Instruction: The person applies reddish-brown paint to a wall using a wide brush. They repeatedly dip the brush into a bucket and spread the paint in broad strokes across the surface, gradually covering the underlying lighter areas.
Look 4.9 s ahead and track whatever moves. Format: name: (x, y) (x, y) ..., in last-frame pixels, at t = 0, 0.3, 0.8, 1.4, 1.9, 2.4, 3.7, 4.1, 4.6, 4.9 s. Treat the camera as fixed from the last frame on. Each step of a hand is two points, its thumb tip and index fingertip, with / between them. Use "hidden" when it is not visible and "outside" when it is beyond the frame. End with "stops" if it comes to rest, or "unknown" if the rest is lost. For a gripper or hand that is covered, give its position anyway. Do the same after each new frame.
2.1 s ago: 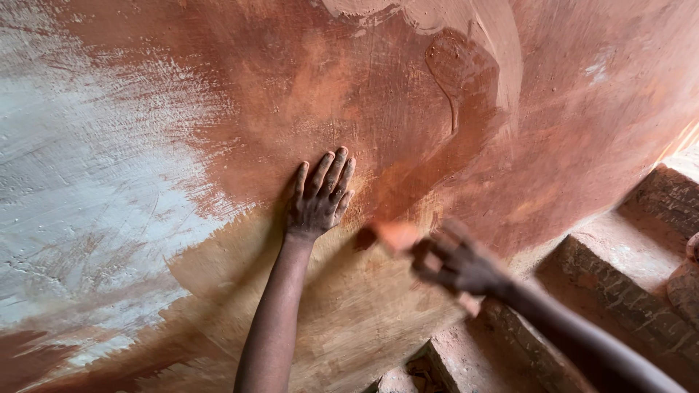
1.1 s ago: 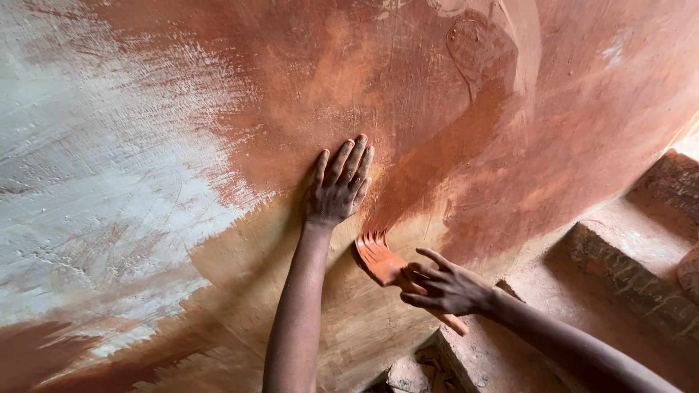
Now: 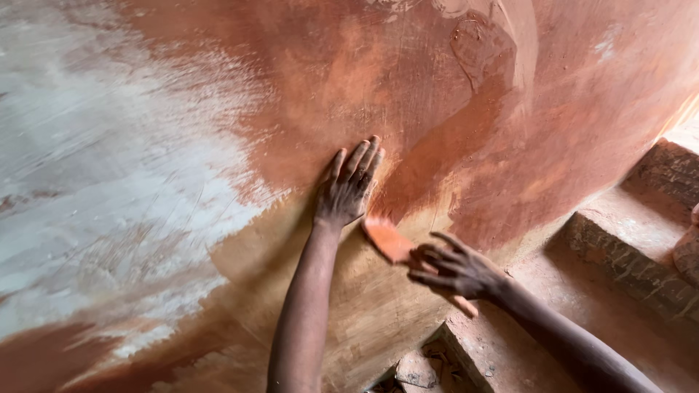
wide paint brush: (408, 255) (421, 232) (461, 196) (542, 95) (541, 116) (546, 154) (482, 149) (491, 153) (441, 206) (522, 128)
left hand: (366, 181)/(379, 150) (349, 200)/(354, 161) (345, 201)/(345, 160) (388, 140)/(379, 97) (388, 134)/(378, 94) (387, 144)/(376, 103) (389, 142)/(391, 109) stops
right hand: (434, 277)/(406, 276) (439, 256)/(419, 246) (478, 193)/(472, 181) (569, 113)/(567, 88) (556, 135)/(559, 114) (547, 178)/(554, 157) (492, 174)/(485, 156) (489, 178)/(500, 158) (462, 211)/(448, 204) (585, 148)/(611, 142)

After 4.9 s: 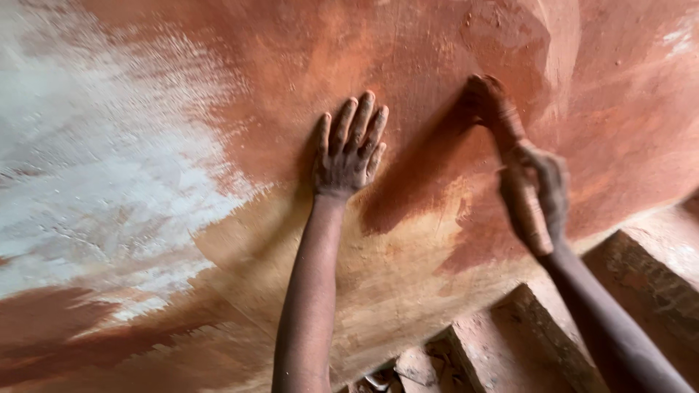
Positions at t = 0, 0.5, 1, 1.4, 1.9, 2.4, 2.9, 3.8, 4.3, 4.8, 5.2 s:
wide paint brush: (511, 147) (432, 203) (425, 206) (477, 143) (409, 231) (431, 209) (436, 180) (445, 144) (398, 235) (421, 167) (405, 201)
left hand: (382, 143)/(384, 108) (374, 170)/(378, 114) (361, 201)/(350, 135) (359, 202)/(348, 135) (358, 201)/(347, 134) (341, 167)/(329, 143) (332, 153)/(304, 168) (332, 153)/(306, 172) (325, 162)/(307, 171) stops
right hand: (581, 179)/(608, 179) (455, 231)/(437, 212) (454, 237)/(423, 224) (488, 177)/(472, 165) (440, 245)/(407, 241) (457, 237)/(423, 221) (462, 204)/(442, 185) (452, 179)/(434, 161) (415, 257)/(389, 246) (431, 203)/(425, 187) (431, 227)/(413, 209)

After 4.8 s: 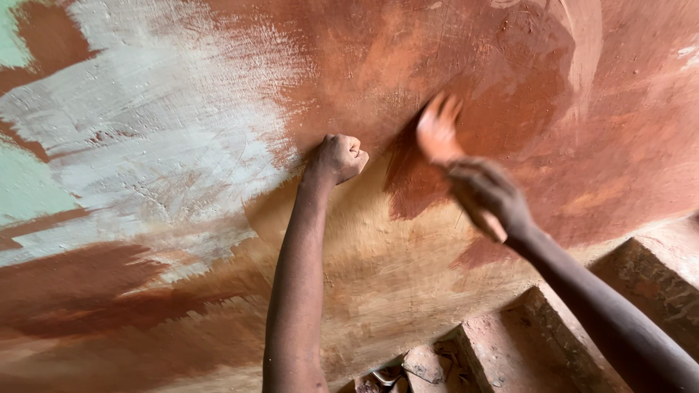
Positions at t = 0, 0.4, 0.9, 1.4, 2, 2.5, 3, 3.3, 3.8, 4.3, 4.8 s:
wide paint brush: (449, 156) (432, 189) (474, 161) (473, 222) (389, 270) (409, 276) (434, 288) (425, 273) (460, 228) (465, 230) (454, 235)
left hand: (358, 152)/(344, 159) (357, 153)/(343, 161) (357, 151)/(343, 159) (425, 230)/(420, 248) (410, 283)/(410, 288) (418, 313)/(398, 291) (395, 302)/(387, 287) (364, 234)/(374, 200) (348, 206)/(382, 174) (340, 206)/(383, 176) (341, 207)/(384, 175)
right hand: (456, 190)/(452, 174) (455, 213)/(438, 196) (470, 177)/(481, 161) (466, 244)/(475, 225) (414, 320)/(407, 280) (410, 305)/(413, 292) (437, 309)/(438, 301) (439, 307)/(434, 276) (447, 263)/(464, 237) (452, 257)/(466, 235) (453, 264)/(461, 236)

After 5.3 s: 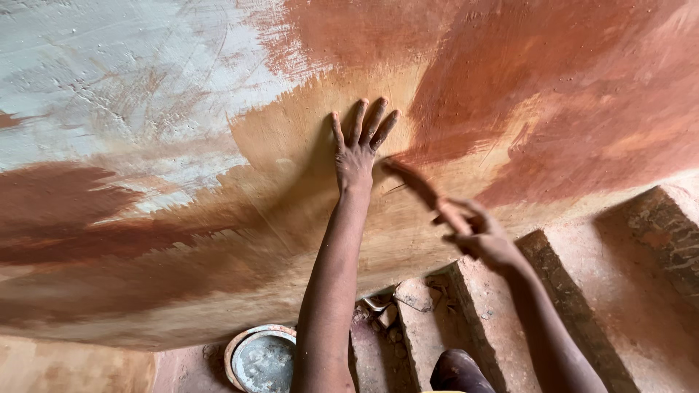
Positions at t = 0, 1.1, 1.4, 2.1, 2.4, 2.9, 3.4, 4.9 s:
wide paint brush: (435, 201) (413, 203) (529, 168) (560, 171) (503, 176) (491, 177) (481, 179) (539, 150)
left hand: (338, 148)/(394, 110) (335, 149)/(395, 113) (338, 150)/(393, 113) (346, 157)/(388, 121) (353, 167)/(382, 117) (393, 165)/(407, 98) (390, 170)/(404, 93) (386, 164)/(380, 83)
right hand: (453, 232)/(454, 195) (422, 242)/(425, 201) (506, 191)/(532, 167) (534, 190)/(563, 169) (520, 207)/(518, 175) (508, 211)/(504, 174) (489, 215)/(487, 174) (510, 178)/(541, 152)

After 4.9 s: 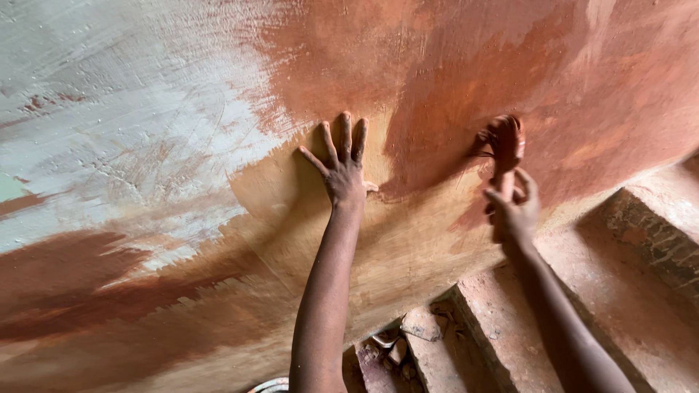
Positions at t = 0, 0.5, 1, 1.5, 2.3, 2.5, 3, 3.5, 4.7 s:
wide paint brush: (506, 162) (476, 176) (445, 204) (417, 218) (491, 169) (492, 169) (542, 134) (608, 63) (647, 69)
left hand: (375, 191)/(358, 122) (373, 193)/(358, 125) (370, 187)/(362, 124) (350, 167)/(362, 118) (373, 189)/(359, 119) (371, 190)/(359, 120) (380, 185)/(356, 117) (448, 100)/(434, 23) (554, 33)/outside
right hand: (485, 189)/(509, 163) (472, 192)/(480, 173) (463, 230)/(455, 199) (437, 244)/(425, 211) (486, 193)/(495, 170) (476, 202)/(493, 180) (546, 167)/(550, 134) (634, 97)/(632, 56) (670, 101)/(657, 72)

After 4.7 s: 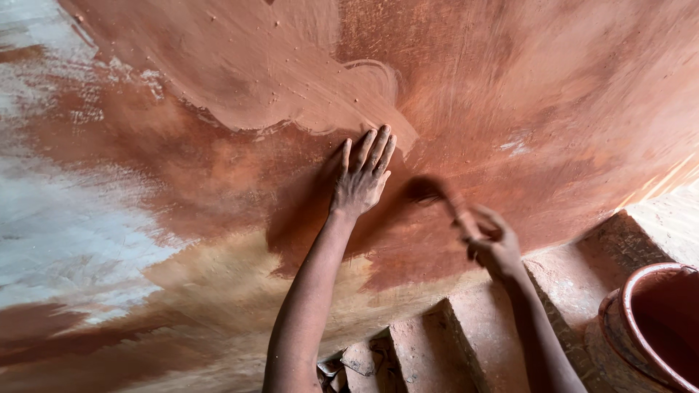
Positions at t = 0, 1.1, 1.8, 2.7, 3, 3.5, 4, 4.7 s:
wide paint brush: (453, 207) (489, 217) (455, 207) (198, 77) (283, 110) (241, 100) (205, 97) (303, 170)
left hand: (387, 172)/(391, 138) (397, 169)/(401, 144) (422, 226)/(433, 209) (229, 120)/(218, 98) (301, 160)/(297, 131) (268, 150)/(270, 133) (242, 149)/(232, 124) (282, 185)/(295, 175)
right hand: (459, 239)/(465, 209) (472, 233)/(487, 220) (450, 234)/(460, 216) (392, 214)/(390, 195) (382, 140)/(384, 104) (387, 121)/(391, 71) (381, 114)/(387, 65) (360, 101)/(366, 46)

